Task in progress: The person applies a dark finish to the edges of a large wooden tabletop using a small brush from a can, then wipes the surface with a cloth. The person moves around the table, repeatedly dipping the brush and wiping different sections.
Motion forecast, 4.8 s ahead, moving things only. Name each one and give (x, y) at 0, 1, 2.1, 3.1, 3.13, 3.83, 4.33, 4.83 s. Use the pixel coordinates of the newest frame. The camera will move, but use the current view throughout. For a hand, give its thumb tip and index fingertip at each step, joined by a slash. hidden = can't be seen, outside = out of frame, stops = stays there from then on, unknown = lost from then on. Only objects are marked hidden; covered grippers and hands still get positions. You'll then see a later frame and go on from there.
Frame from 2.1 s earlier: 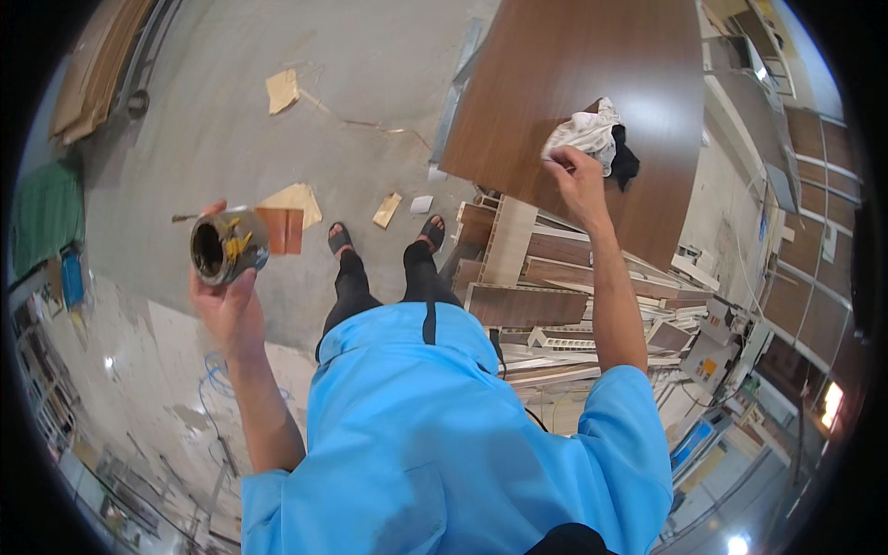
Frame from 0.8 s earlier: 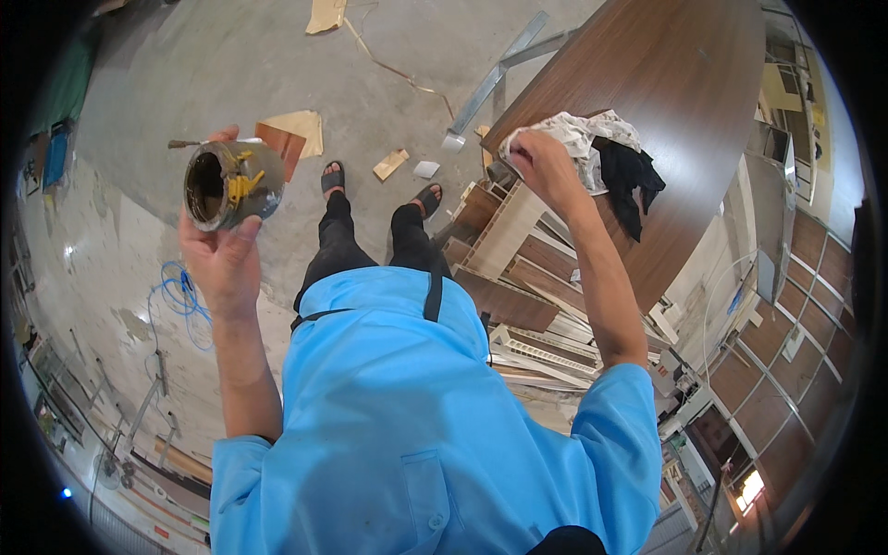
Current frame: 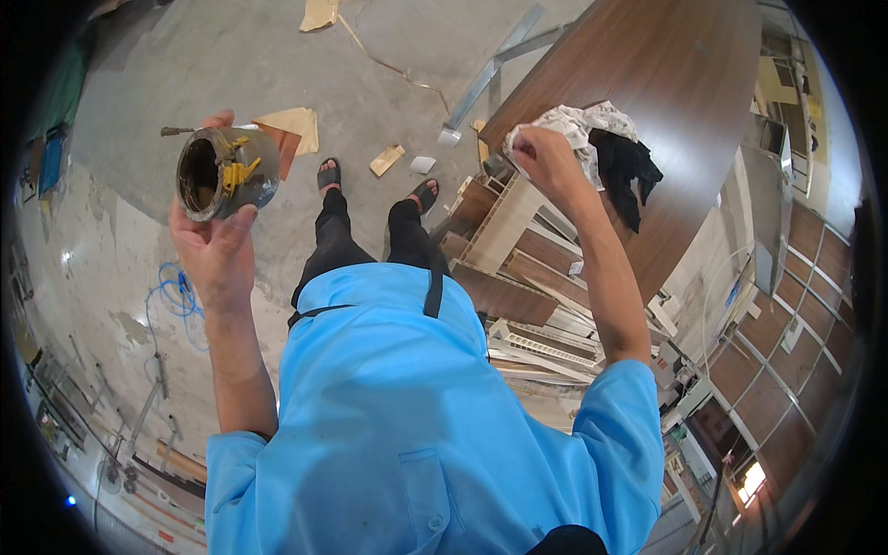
small finish can with brush: (228, 172) (224, 163) (242, 92) (443, 50) (441, 51) (334, 71) (247, 115) (219, 132)
white cloth: (574, 133) (587, 146) (620, 166) (598, 173) (598, 173) (596, 164) (567, 144) (552, 130)
black cloth: (624, 169) (624, 169) (648, 160) (637, 157) (638, 157) (647, 160) (636, 157) (633, 154)
left hand: (246, 212)/(216, 133) (241, 205)/(214, 124) (257, 133)/(236, 46) (476, 97)/outside (473, 97)/outside (366, 118)/(319, 23) (267, 156)/(235, 66) (242, 177)/(212, 87)
right hand: (515, 153)/(519, 147) (528, 158)/(534, 156) (623, 194)/(631, 186) (598, 215)/(605, 203) (600, 218)/(606, 206) (554, 176)/(565, 167) (521, 156)/(532, 147) (504, 143)/(517, 134)

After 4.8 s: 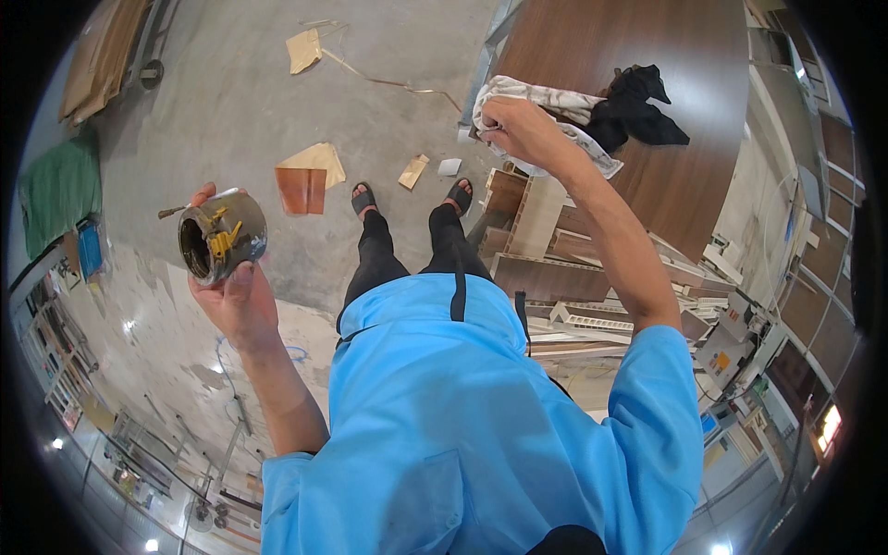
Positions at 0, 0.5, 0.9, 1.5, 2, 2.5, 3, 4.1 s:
small finish can with brush: (222, 236) (217, 204) (436, 77) (656, 84) (696, 101) (574, 42) outside outside
white cloth: (538, 114) (657, 162) (609, 114) (745, 281) (716, 197) (717, 251) (559, 28) outside
black cloth: (633, 110) (664, 99) (645, 93) (750, 317) (740, 182) (740, 241) outside outside
left hand: (246, 269)/(207, 198) (237, 238)/(201, 166) (457, 122)/(407, 28) (668, 125)/(645, 38) (709, 141)/(684, 68) (586, 84)/outside (286, 4)/outside outside
right hand: (496, 141)/(505, 129) (674, 146)/(678, 139) (601, 123)/(608, 105) (740, 269)/(746, 271) (709, 192)/(713, 194) (725, 245)/(729, 247) (519, 16)/outside outside

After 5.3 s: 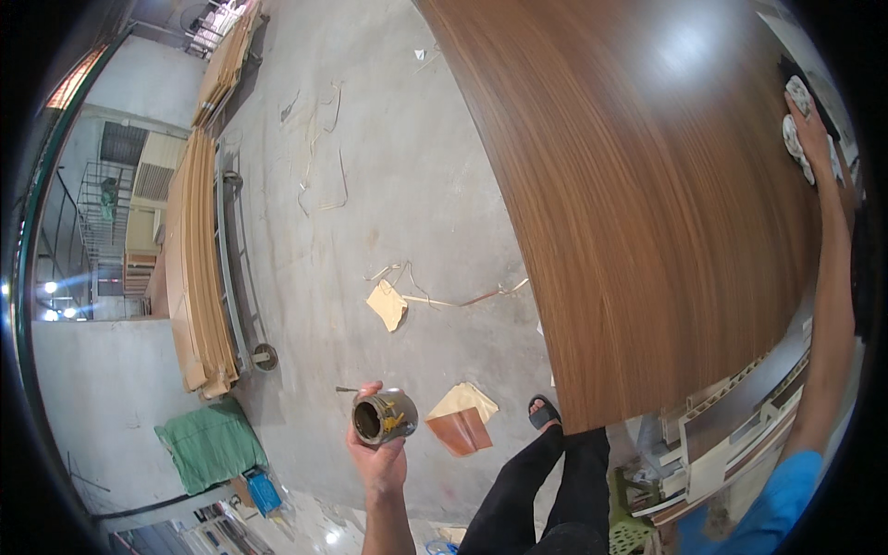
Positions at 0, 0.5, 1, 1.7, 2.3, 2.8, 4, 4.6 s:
small finish can with brush: (384, 416) (427, 431) (463, 445) (752, 507) (795, 440) (761, 474) outside (84, 311)
white cloth: (801, 125) hidden hidden hidden (701, 461) (632, 481) (397, 536) (505, 11)
black cloth: (795, 75) hidden hidden hidden (696, 436) (627, 468) (354, 515) outside
left hand: (402, 439)/(368, 389) (444, 450)/(414, 410) (483, 462)/(444, 423) (767, 518)/(741, 471) (785, 470)/(803, 410) (750, 495)/(770, 452) outside (87, 329)/(87, 281)

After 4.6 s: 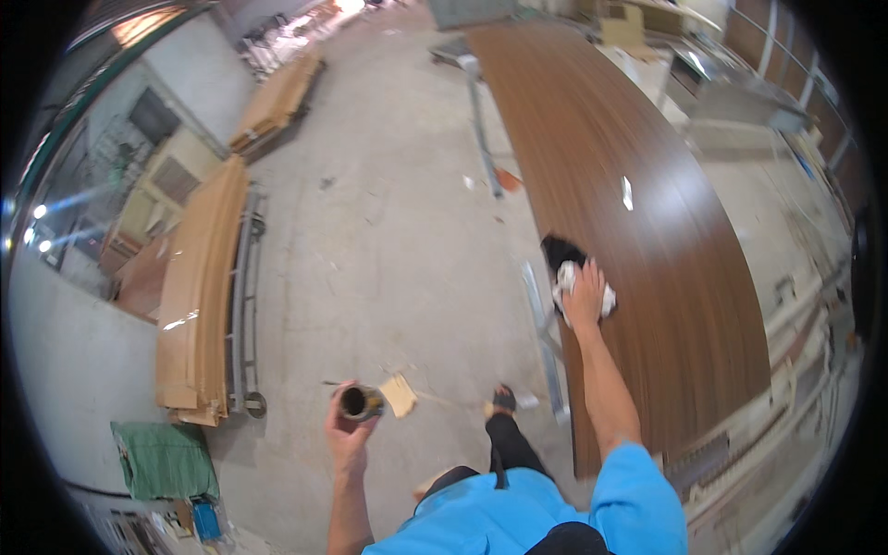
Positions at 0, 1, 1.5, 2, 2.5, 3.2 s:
small finish can with brush: (361, 404) (360, 121) (441, 114) (452, 112) (426, 117) (415, 93)
white cloth: (579, 291) (507, 180) (632, 193) (646, 182) (544, 169) (512, 126)
black cloth: (562, 253) (495, 156) (648, 177) (655, 163) (529, 149) (505, 113)
left hand: (381, 417)/(356, 383) (366, 128)/(359, 112) (443, 120)/(444, 105) (455, 118)/(449, 106) (434, 125)/(429, 112) (420, 98)/(414, 89)
right hand: (571, 282)/(584, 260) (503, 180)/(513, 165) (628, 186)/(640, 190) (636, 170)/(649, 173) (539, 168)/(548, 152) (506, 126)/(507, 114)

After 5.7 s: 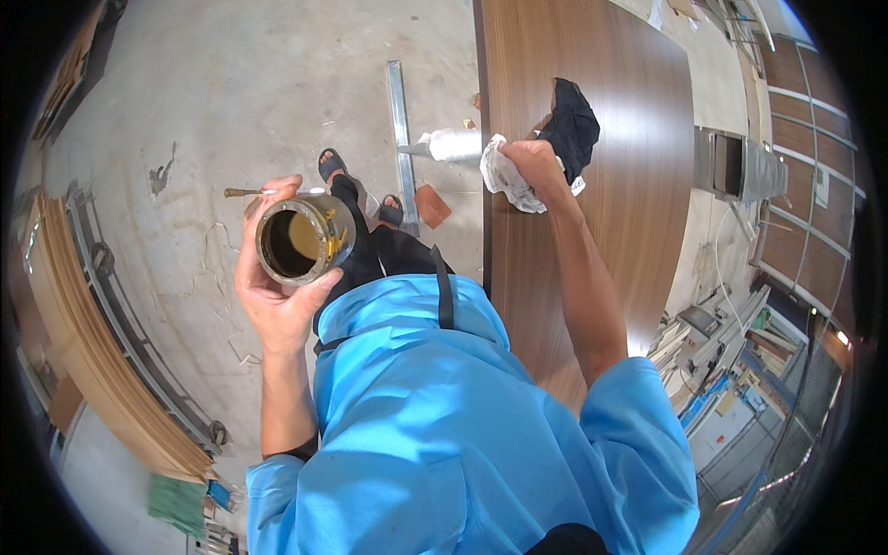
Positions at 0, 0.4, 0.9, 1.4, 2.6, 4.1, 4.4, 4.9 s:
small finish can with brush: (305, 237) (274, 237) (236, 153) outside hidden outside (732, 40) (733, 152)
white cloth: (516, 178) (574, 174) (594, 181) (589, 195) (555, 79) (601, 106) (600, 47) (613, 121)
black cloth: (570, 128) (556, 114) (595, 118) (615, 151) (580, 41) (624, 131) (615, 75) (609, 158)
left hand: (339, 275)/(285, 194) (305, 268)/(257, 192) (265, 190)/(229, 114) outside unknown
right hand: (503, 166)/(503, 180) (564, 148)/(590, 133) (578, 136)/(580, 140) (598, 152)/(616, 158) (555, 51)/(584, 54) (600, 106)/(596, 111) (597, 58)/(606, 74) (603, 143)/(609, 158)

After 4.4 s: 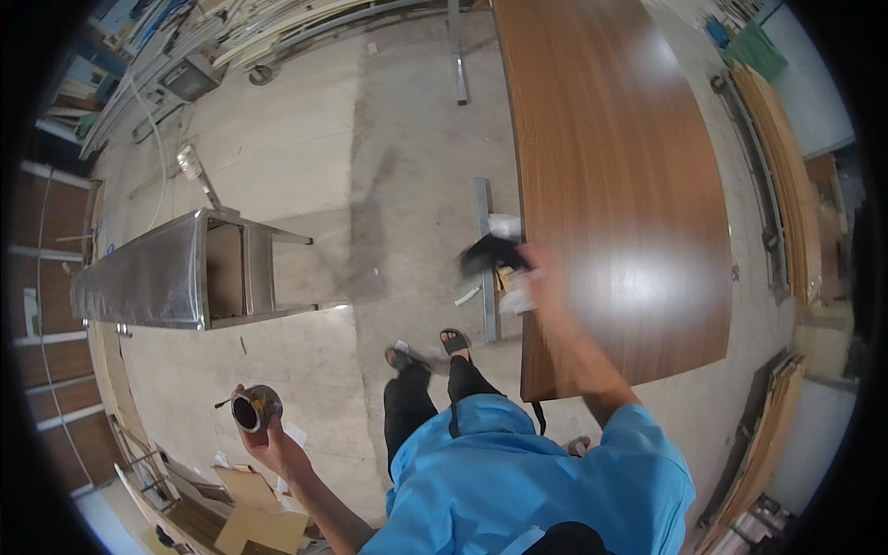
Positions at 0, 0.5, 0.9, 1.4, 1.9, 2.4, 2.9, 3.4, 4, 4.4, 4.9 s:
small finish can with brush: (257, 408) (244, 167) (299, 105) (367, 91) (387, 96) (377, 104) (357, 113) (357, 109) (366, 90) (356, 97) (352, 100)
white cloth: (519, 291) (492, 191) (521, 126) (591, 109) (565, 104) (551, 101) (550, 101) (548, 86) (529, 132) (529, 131) (514, 145)
black cloth: (491, 255) (495, 145) (498, 96) (587, 80) (576, 88) stops
left hand: (269, 412)/(237, 388) (253, 183)/(240, 151) (305, 109)/(294, 98) (377, 95)/(356, 84) (399, 100)/(376, 90) (389, 106)/(366, 101) (368, 117)/(347, 105) (367, 113)/(345, 103) (378, 99)/(357, 80) (368, 102)/(344, 87) (364, 107)/(339, 91)
right hand: (523, 273)/(520, 249) (515, 161)/(513, 142) (521, 107)/(522, 91) (570, 122)/(573, 117) (527, 110)/(531, 108) (517, 107)/(519, 100) (516, 97)/(517, 95) (521, 89)/(518, 85) (494, 149)/(484, 140) (529, 116)/(525, 104) (507, 133)/(500, 121)

